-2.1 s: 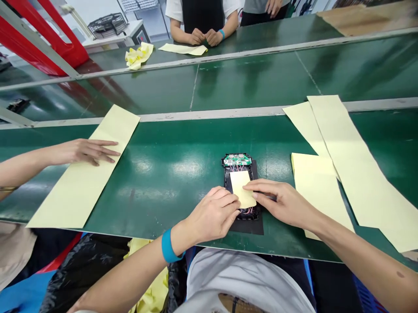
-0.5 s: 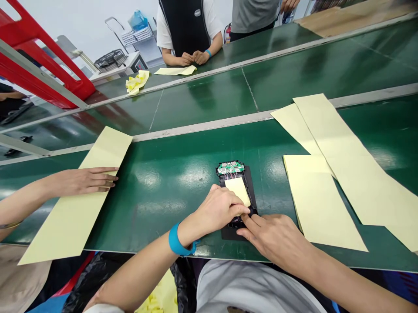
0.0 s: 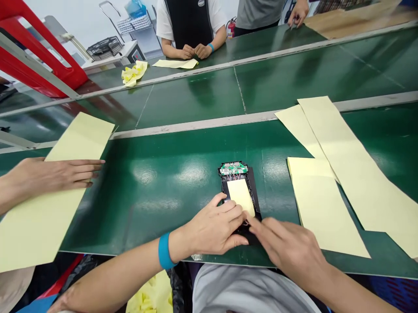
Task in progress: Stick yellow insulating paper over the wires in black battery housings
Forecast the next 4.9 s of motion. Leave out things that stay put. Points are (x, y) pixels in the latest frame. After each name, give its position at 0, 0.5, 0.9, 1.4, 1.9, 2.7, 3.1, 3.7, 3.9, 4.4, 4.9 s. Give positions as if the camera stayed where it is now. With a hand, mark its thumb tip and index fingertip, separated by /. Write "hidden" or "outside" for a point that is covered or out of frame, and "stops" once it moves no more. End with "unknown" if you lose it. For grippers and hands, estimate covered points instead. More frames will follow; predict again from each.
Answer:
left hand: (252, 248)/(249, 218) (244, 237)/(246, 216) (251, 243)/(234, 191) (260, 235)/(235, 191) (258, 233)/(233, 192) (253, 231)/(235, 192) (253, 232)/(236, 196) (253, 233)/(234, 194) (253, 233)/(234, 195) (256, 232)/(235, 192) (241, 230)/(241, 213)
right hand: (254, 230)/(248, 217) (256, 228)/(249, 215) (247, 196)/(239, 191) (245, 181)/(234, 185) (235, 173)/(235, 180) (237, 171)/(236, 177) (235, 173)/(244, 177) (245, 169)/(238, 173) (248, 176)/(242, 179) (245, 171)/(242, 177) (250, 198)/(246, 194)

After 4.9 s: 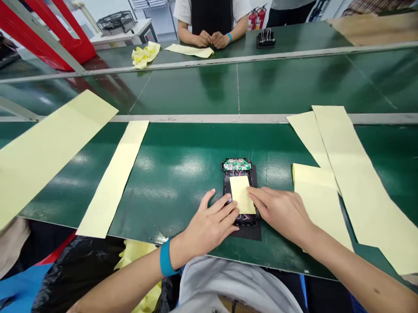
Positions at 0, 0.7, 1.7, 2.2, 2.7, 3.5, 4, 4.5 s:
left hand: (237, 226)/(240, 211) (236, 224)/(237, 218) (244, 174)/(244, 179) (242, 174)/(241, 179) (246, 174)/(242, 179) (238, 197)/(233, 199) unknown
right hand: (251, 197)/(246, 193) (241, 220)/(241, 216) (253, 224)/(245, 228) (252, 225)/(244, 230) (252, 225)/(245, 231) (256, 219)/(250, 231) (255, 224)/(244, 218) (243, 150)/(242, 152)

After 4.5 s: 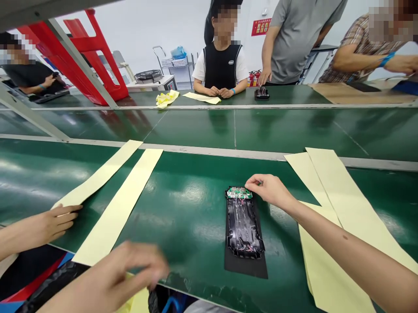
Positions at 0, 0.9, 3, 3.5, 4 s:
black battery housing with wires: (243, 223) (248, 232) (201, 153) (183, 128) (102, 139)
black battery housing with wires: (262, 93) (262, 93) (262, 93) (262, 93) (213, 133)
right hand: (248, 183)/(248, 185) (253, 214)/(250, 214) unknown

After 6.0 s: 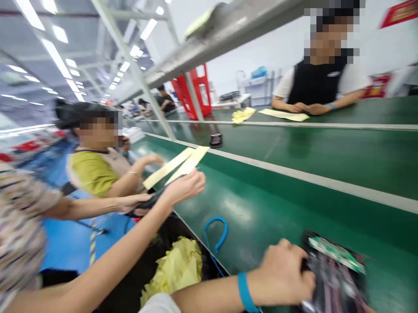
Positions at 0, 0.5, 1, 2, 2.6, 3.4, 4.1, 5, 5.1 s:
black battery housing with wires: (334, 278) (337, 275) (339, 273) (352, 270) (353, 265) stops

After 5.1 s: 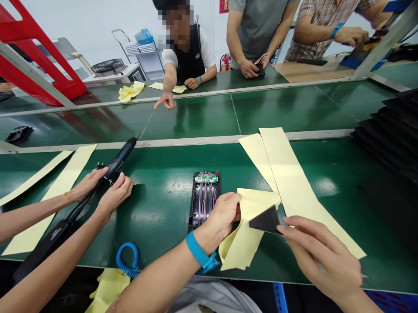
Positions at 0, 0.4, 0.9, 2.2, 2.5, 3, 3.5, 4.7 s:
folded yellow backing strip: (247, 231) (263, 232) (251, 211) (258, 214) stops
small black adhesive patch: (266, 221) (270, 202) (260, 188) (203, 193) (204, 194) (204, 195) (204, 199) (205, 200)
left hand: (249, 195)/(243, 204) (252, 193)/(252, 198) (254, 242)/(247, 231) (200, 202)/(202, 203) (199, 202)/(202, 203) (200, 209)/(202, 207) (198, 237)/(205, 203) (198, 237)/(207, 206)
right hand: (290, 233)/(279, 232) (283, 202)/(280, 200) (262, 191)/(267, 186) (214, 189)/(203, 195) (215, 190)/(208, 198) (217, 193)/(208, 197) (211, 201)/(207, 198) (213, 198)/(206, 199)

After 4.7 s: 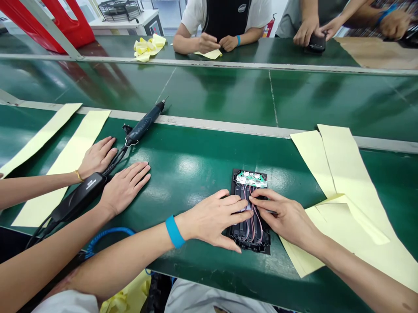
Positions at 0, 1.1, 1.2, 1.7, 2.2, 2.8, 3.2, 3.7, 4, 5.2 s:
black battery housing with wires: (250, 210) (250, 210) (251, 211) (250, 211) (253, 210) (255, 211) (255, 211) (247, 193) (247, 184) (247, 190)
folded yellow backing strip: (321, 235) (321, 235) (321, 235) (321, 235) (321, 235) (321, 235) (321, 235) (321, 235) (324, 228) (284, 256)
left hand: (245, 252)/(254, 214) (247, 254)/(255, 214) (248, 256)/(255, 214) (248, 256)/(254, 213) (256, 258)/(257, 212) (261, 257)/(260, 212) (262, 255)/(261, 214) (258, 234)/(260, 201) (260, 218)/(257, 188) (273, 250)/(255, 192)
right hand: (261, 205)/(248, 203) (258, 204)/(248, 203) (258, 204)/(248, 202) (260, 196)/(249, 193) (253, 183)/(247, 175) (249, 186)/(247, 174) (248, 186)/(245, 174) (376, 185)/(366, 183) (345, 210)/(341, 204) (355, 194)/(348, 194)

